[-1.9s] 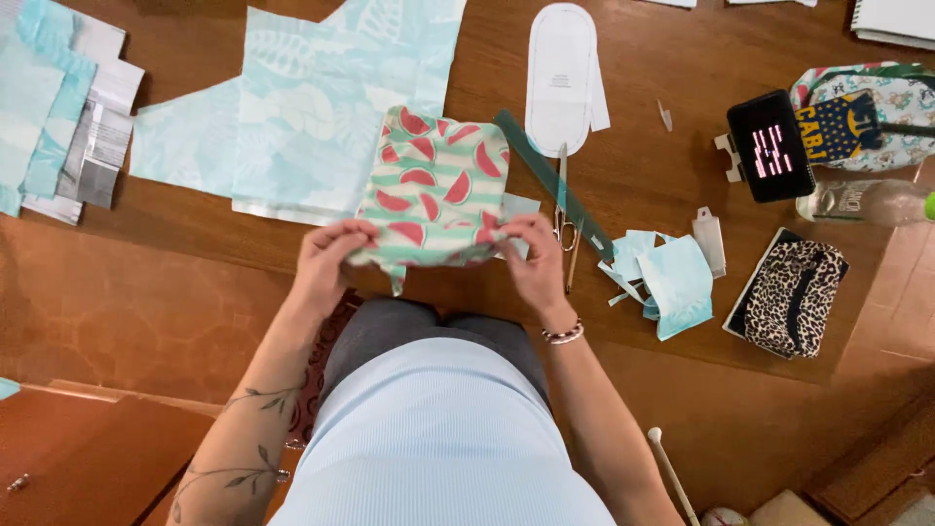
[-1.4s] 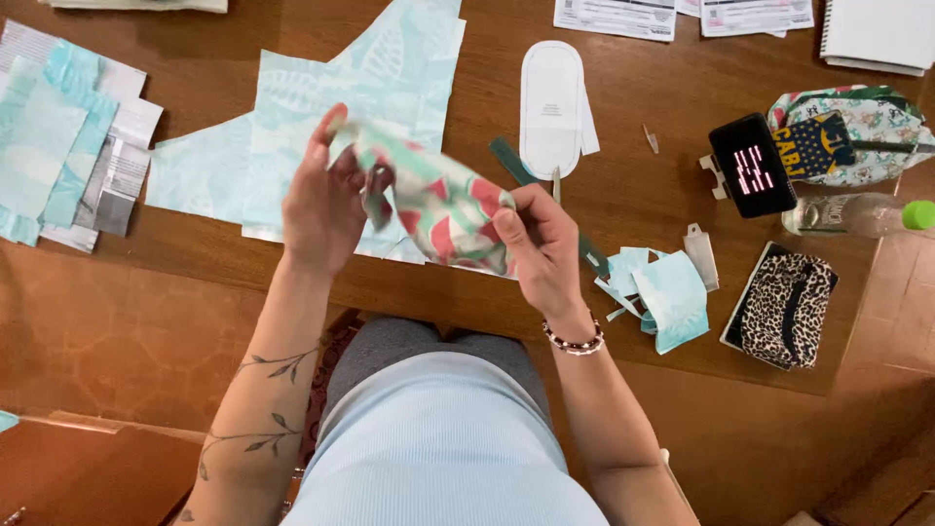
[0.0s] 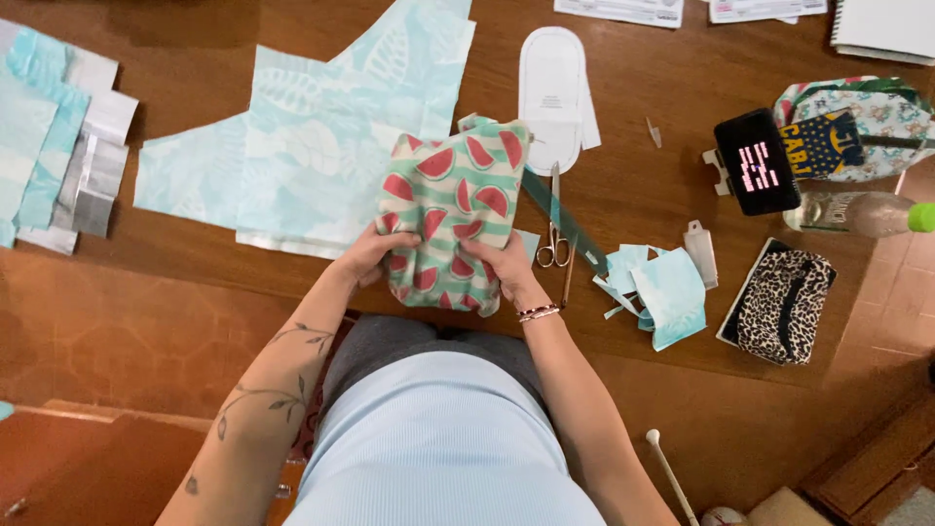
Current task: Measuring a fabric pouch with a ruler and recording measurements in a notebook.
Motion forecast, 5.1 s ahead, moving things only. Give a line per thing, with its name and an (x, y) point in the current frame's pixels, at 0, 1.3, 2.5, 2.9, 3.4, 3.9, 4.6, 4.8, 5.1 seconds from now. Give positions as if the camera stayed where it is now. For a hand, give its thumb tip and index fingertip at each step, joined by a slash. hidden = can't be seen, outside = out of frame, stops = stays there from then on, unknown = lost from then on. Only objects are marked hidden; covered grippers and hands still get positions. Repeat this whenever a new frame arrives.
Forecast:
teal plastic ruler: (562, 219) (562, 219) (562, 219) (562, 219) (562, 219) (594, 199) (609, 168) (560, 222) (480, 240)
white and pink deodorant can: hidden hidden (500, 217) (651, 166) (640, 181) stops
left hand: (429, 245)/(423, 229) (517, 138)/(508, 149) (458, 232)/(464, 234) (489, 245)/(495, 231) (502, 255)/(471, 192) (485, 269)/(476, 220) (388, 234)/(381, 225) stops
right hand: (455, 247)/(471, 227) (538, 150)/(531, 158) (480, 245)/(500, 226) (630, 181)/(667, 163) (578, 196)/(584, 185) (538, 236)/(543, 223) (595, 230)/(595, 225) (560, 251)/(560, 245) (502, 251)/(495, 241)

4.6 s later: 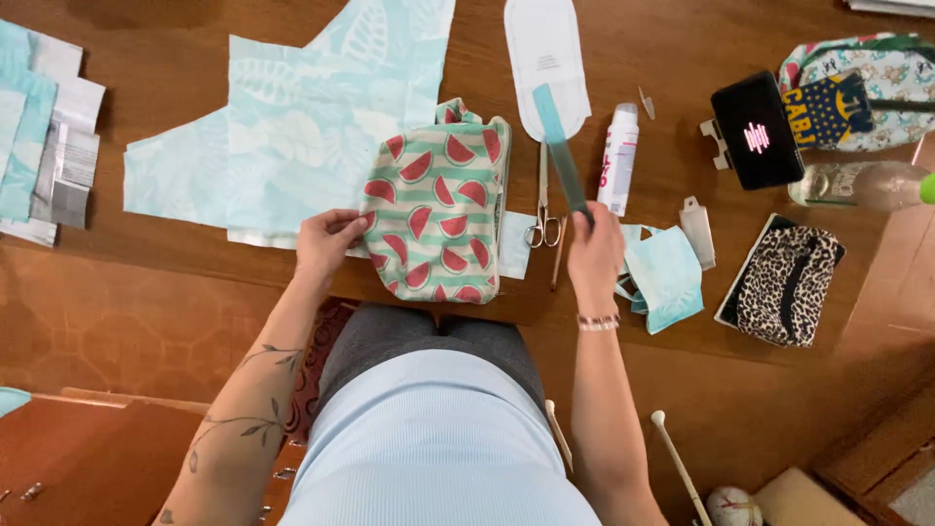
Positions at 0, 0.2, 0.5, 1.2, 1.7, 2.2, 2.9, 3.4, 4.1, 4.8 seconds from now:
teal plastic ruler: (562, 153) (502, 215) (435, 233) (427, 228) (444, 227) (445, 231) (443, 233) (438, 233) stops
left hand: (366, 224)/(359, 215) (369, 224)/(360, 216) (372, 227)/(361, 213) (367, 228)/(360, 215) (369, 226)/(359, 213) (364, 227)/(352, 209) (362, 228)/(346, 210) (364, 229)/(350, 209) (364, 232)/(341, 209) (363, 234)/(344, 213)
right hand: (578, 216)/(579, 210) (539, 239)/(540, 232) (480, 240)/(473, 229) (475, 224)/(466, 214) (489, 253)/(498, 249) (493, 245)/(508, 230) (494, 234)/(505, 229) (500, 235)/(509, 233) stops

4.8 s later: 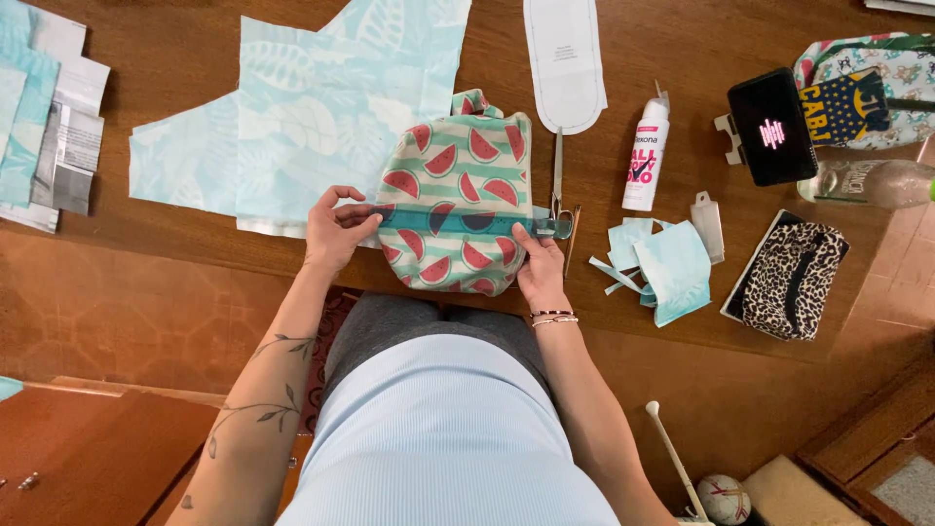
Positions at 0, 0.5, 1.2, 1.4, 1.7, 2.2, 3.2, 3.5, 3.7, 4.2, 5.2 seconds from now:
teal plastic ruler: (465, 221) (464, 221) (464, 222) (465, 221) (465, 220) (572, 154) (610, 150) stops
wooden pencil: (571, 241) (571, 241) (571, 241) (571, 241) (571, 241) (583, 248) (604, 260) (625, 270) (654, 269) (727, 340) (899, 387)
leopard print pouch: (793, 279) (793, 279) (793, 279) (793, 279) (793, 279) (793, 279) (793, 279) (793, 279) (793, 279) (793, 279) (878, 309)
black spiral notebook: (749, 270) (749, 270) (749, 270) (749, 270) (749, 270) (749, 270) (749, 270) (749, 270) (749, 270) (749, 270) (778, 274)
left hand: (379, 220)/(360, 199) (378, 220)/(362, 200) (378, 220)/(361, 203) (381, 220)/(363, 203) (379, 219)/(362, 203) (371, 207)/(364, 201) (448, 220)/(445, 207) (461, 226)/(460, 216) (456, 229)/(459, 224) (505, 256)/(506, 251) (737, 318)/(765, 306)
right hand: (515, 225)/(527, 222) (514, 224)/(524, 220) (526, 224)/(533, 232) (527, 224)/(534, 235) (527, 224)/(533, 234) (603, 228)/(600, 230) (584, 255)/(592, 257) (620, 243)/(621, 248) (637, 239)/(641, 245) (735, 333)/(719, 321) (894, 368)/(896, 364)

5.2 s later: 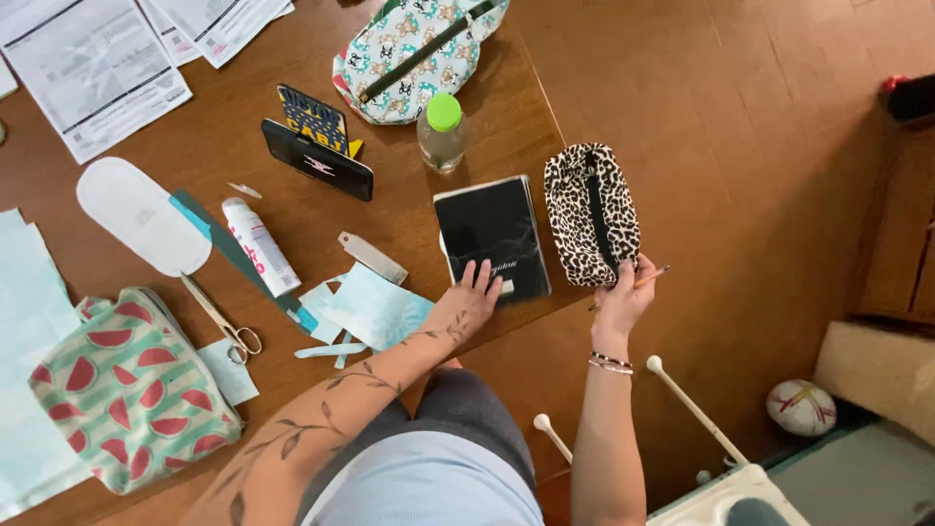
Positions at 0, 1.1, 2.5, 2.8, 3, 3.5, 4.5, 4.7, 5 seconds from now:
wooden pencil: (636, 285) (547, 329) (602, 277) (591, 284) (592, 284) (593, 286) stops
leopard print pouch: (592, 213) (506, 171) stops
black spiral notebook: (492, 241) (490, 311) (496, 297) stops
left hand: (485, 305)/(499, 278) (545, 430)/(537, 429) (513, 349)/(534, 306) stops
right hand: (628, 265)/(630, 259) (529, 336)/(534, 323) (570, 266)/(575, 264) (566, 268)/(570, 264) (565, 268)/(569, 266) (567, 267)/(572, 265) (576, 268)/(580, 266) stops

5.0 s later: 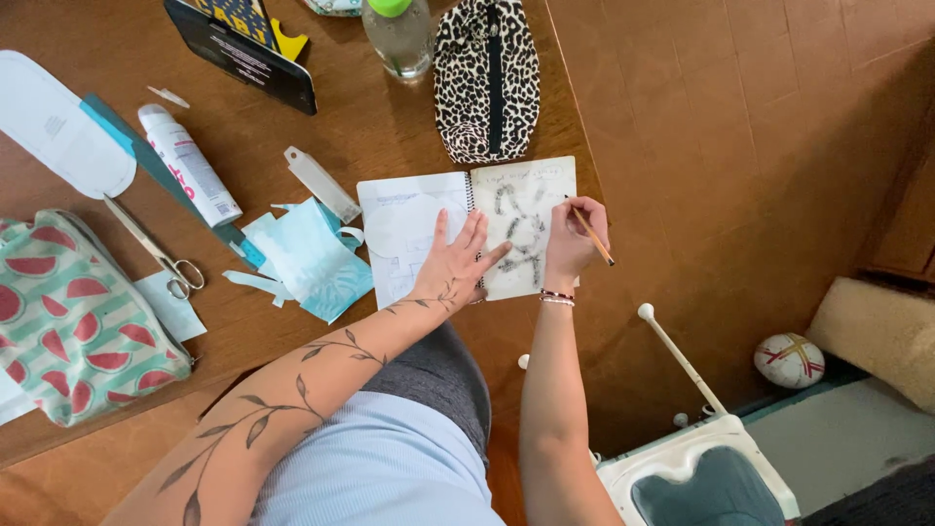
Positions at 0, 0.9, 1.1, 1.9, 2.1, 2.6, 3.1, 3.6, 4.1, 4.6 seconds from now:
wooden pencil: (589, 229) (593, 273) (596, 266) (585, 237) (587, 238) (584, 257) (606, 277) (582, 240) stops
left hand: (486, 295)/(510, 246) (488, 295)/(508, 246) (462, 294)/(474, 255) (407, 316)/(413, 287) (406, 317)/(414, 286) (402, 312)/(408, 271) stops
right hand: (567, 207)/(571, 204) (601, 240)/(601, 228) (592, 235)/(600, 237) (554, 215)/(563, 212) (556, 217)/(565, 213) (576, 238)/(597, 238) (611, 238)/(601, 234) (553, 217)/(560, 216) stops

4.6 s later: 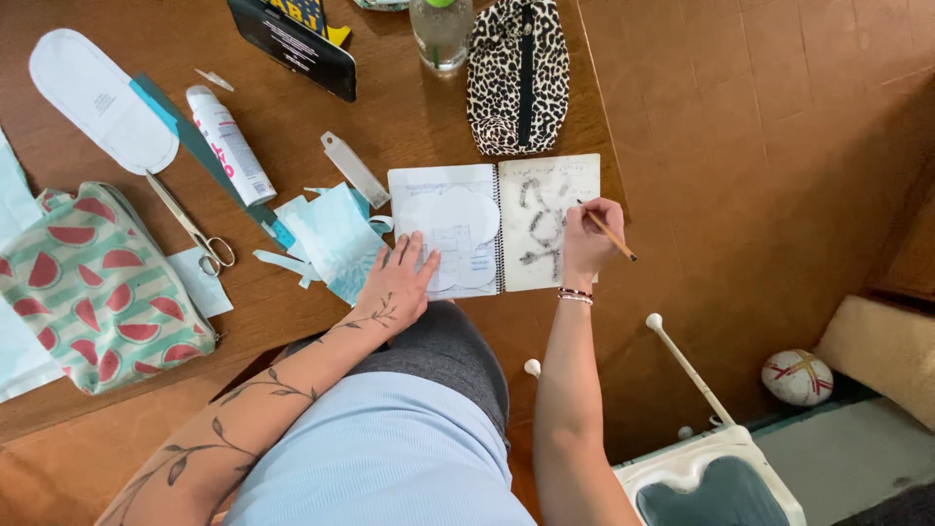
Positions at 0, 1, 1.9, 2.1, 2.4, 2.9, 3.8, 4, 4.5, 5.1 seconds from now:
wooden pencil: (608, 231) (613, 234) (625, 235) (581, 218) (417, 180) (421, 151) stops
black spiral notebook: (497, 228) (496, 228) (497, 227) (499, 227) (496, 226) (495, 229) (453, 236) (449, 233) (503, 234) (503, 220)
left hand: (422, 297)/(435, 255) (421, 299)/(436, 255) (422, 299)/(435, 255) (425, 301)/(437, 255) (425, 300)/(437, 255) (423, 299)/(434, 256) (426, 289)/(426, 259) (400, 268)/(400, 245) (429, 277)/(424, 247) (297, 309)/(301, 295)
right hand: (577, 210)/(584, 208) (587, 212)/(593, 211) (594, 214)/(602, 213) (575, 191)/(577, 187) (444, 178)/(427, 171) (455, 162)/(439, 144) (467, 260)/(467, 269) (476, 240)/(497, 231) (527, 235)/(549, 226) (472, 186)/(477, 167)

